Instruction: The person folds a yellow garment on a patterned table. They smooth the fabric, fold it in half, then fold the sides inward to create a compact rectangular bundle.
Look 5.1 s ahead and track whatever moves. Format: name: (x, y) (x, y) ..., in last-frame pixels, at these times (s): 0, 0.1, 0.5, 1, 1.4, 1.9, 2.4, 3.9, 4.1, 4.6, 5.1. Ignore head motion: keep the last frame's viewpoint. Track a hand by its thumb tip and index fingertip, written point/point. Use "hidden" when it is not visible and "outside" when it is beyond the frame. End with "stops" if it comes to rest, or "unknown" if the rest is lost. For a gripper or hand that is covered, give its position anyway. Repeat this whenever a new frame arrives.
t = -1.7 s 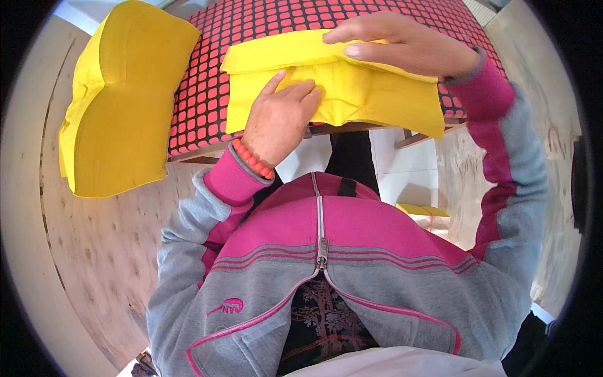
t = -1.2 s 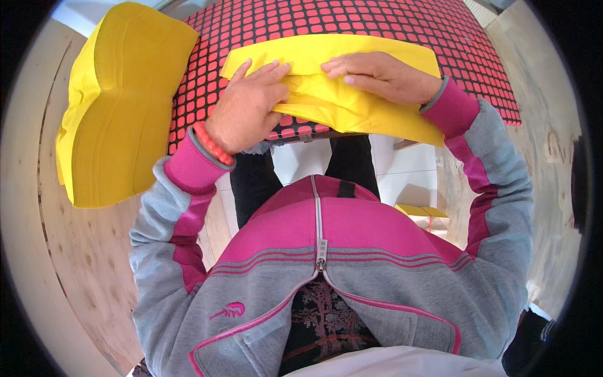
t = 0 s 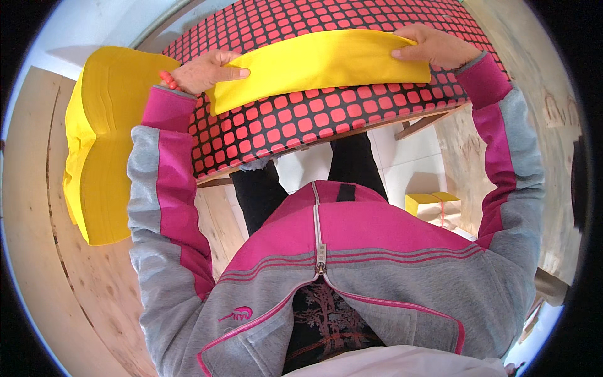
yellow folded cloth: (320, 60) (322, 58) (310, 64) (311, 67) (313, 68) (326, 67) (327, 65) (333, 64) (333, 66) (330, 69) (319, 71)
left hand: (246, 74)/(254, 71) (246, 72)/(251, 69) (211, 85)/(221, 82) (214, 94)/(216, 97) (217, 97)/(216, 102) (235, 84)/(227, 57) (346, 99)/(326, 46) (324, 85)/(322, 56) (328, 89)/(322, 58) (329, 91)/(323, 60) (322, 115)/(313, 87)
right hand: (394, 56)/(390, 49) (397, 50)/(395, 48) (400, 43)/(400, 39) (406, 47)/(410, 36) (405, 51)/(411, 36) (398, 55)/(409, 36) (401, 54)/(410, 33) (372, 72)/(384, 64) (383, 96)/(395, 84) (351, 73)/(355, 62) (335, 84)/(336, 59)

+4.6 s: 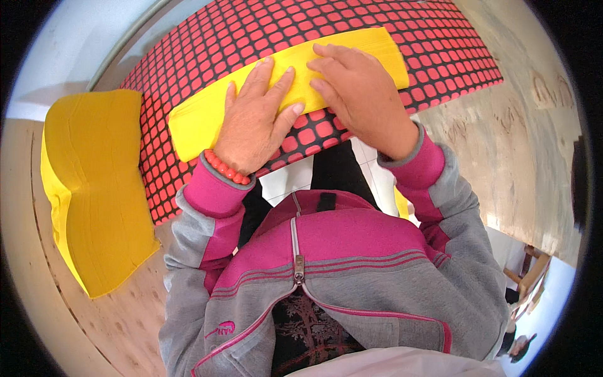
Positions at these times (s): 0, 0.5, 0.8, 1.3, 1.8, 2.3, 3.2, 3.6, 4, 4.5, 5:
yellow folded cloth: (294, 83) (281, 87) (280, 89) (270, 95) (271, 97) (286, 90) (290, 84) (291, 87) (296, 85) (290, 86) (287, 88)
left hand: (296, 108)/(286, 72) (291, 136)/(277, 106) (286, 138)/(277, 106) (281, 143)/(258, 121) (250, 160)/(223, 133) (305, 123)/(284, 76) (304, 124)/(290, 78) stops
right hand: (317, 86)/(320, 72) (302, 100)/(300, 70) (307, 103)/(305, 80) (304, 96)/(292, 72) (298, 108)/(295, 71) (320, 115)/(322, 82) (349, 100)/(359, 83) (313, 125)/(320, 112) (348, 106)/(363, 94) (356, 92)/(367, 70) (337, 78)/(349, 61)

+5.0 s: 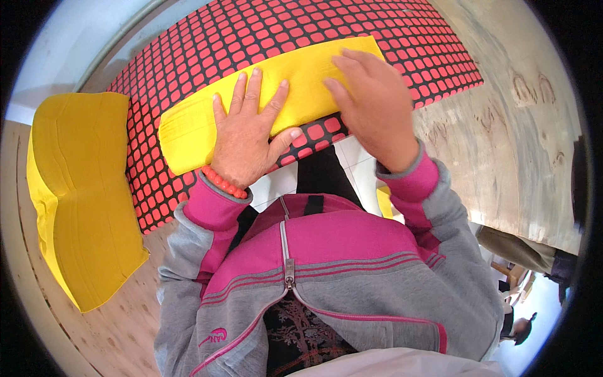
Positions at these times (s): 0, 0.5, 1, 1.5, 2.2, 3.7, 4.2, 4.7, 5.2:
yellow folded cloth: (279, 92) (283, 93) (258, 102) (255, 104) (262, 103) (278, 90) (274, 90) (270, 93) (277, 91)
left hand: (297, 131)/(283, 85) (299, 134)/(274, 81) (341, 136)/(305, 78) (322, 96)/(283, 56) (210, 119)/(182, 92) (203, 105)/(180, 81) (210, 117)/(188, 91) (214, 106)/(199, 78) (237, 101)/(229, 71)
right hand: (328, 83)/(340, 67) (307, 77)/(313, 47) (342, 66)/(348, 38) (346, 64)/(350, 37) (346, 64)/(349, 38) (355, 59)/(368, 40) (348, 67)/(353, 44) (329, 71)/(326, 46) (305, 87)/(299, 61)

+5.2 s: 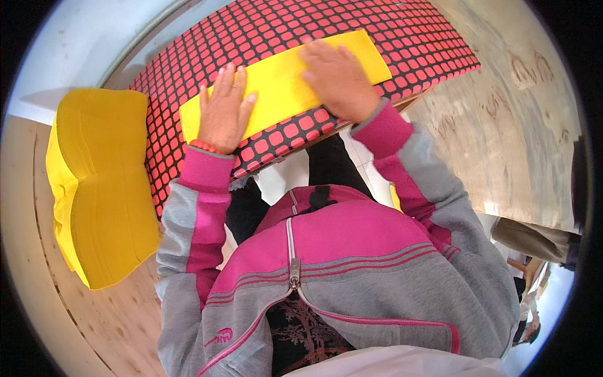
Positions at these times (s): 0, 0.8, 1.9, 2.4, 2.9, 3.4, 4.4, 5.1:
yellow folded cloth: (285, 85) (301, 133) (175, 41) (206, 49) (246, 89) (249, 91) (241, 87) (248, 90)
left hand: (249, 96)/(240, 69) (237, 154)/(241, 148) unknown
right hand: (310, 79)/(303, 56) (311, 145)/(299, 136) (208, 18)/(181, 5) (220, 48)/(203, 38) (249, 87)/(249, 86) (268, 91)/(279, 90) (233, 93)/(210, 91) (211, 56)/(196, 48)

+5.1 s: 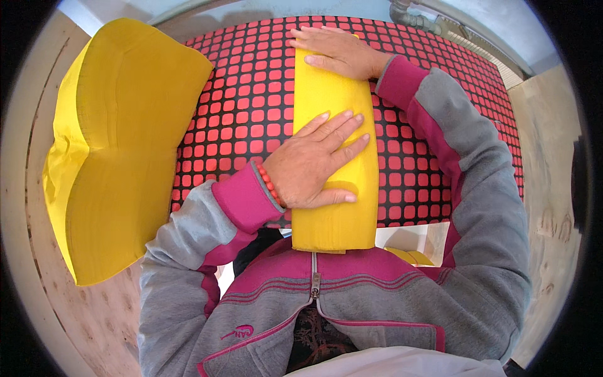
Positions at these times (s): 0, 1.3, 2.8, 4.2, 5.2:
yellow folded cloth: (334, 132) (330, 130) (336, 136) (425, 166) (507, 131)
left hand: (352, 200)/(366, 137) (364, 154)/(378, 116) (313, 239)/(337, 233) (372, 245)/(398, 236) (356, 221)/(371, 190)
right hand: (308, 63)/(293, 43) (315, 45)/(310, 26) (324, 33)/(318, 16) (448, 212)/(442, 196) (520, 166)/(517, 170)

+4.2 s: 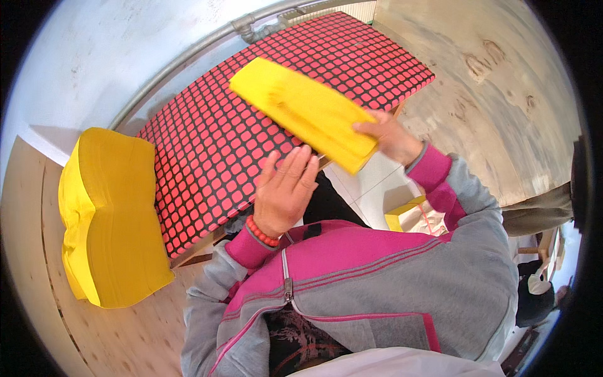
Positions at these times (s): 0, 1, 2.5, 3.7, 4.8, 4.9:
yellow folded cloth: (303, 109) (377, 45) stops
left hand: (311, 184)/(314, 160) (293, 181)/(282, 151) (259, 215)/(253, 218) (236, 267)/(236, 275) (163, 328)/(169, 328) (146, 341)/(154, 339)
right hand: (354, 125)/(345, 120) (412, 55)/(414, 61) (314, 158)/(316, 152) (227, 204)/(222, 194) (262, 258)/(264, 247) (264, 264)/(264, 257)

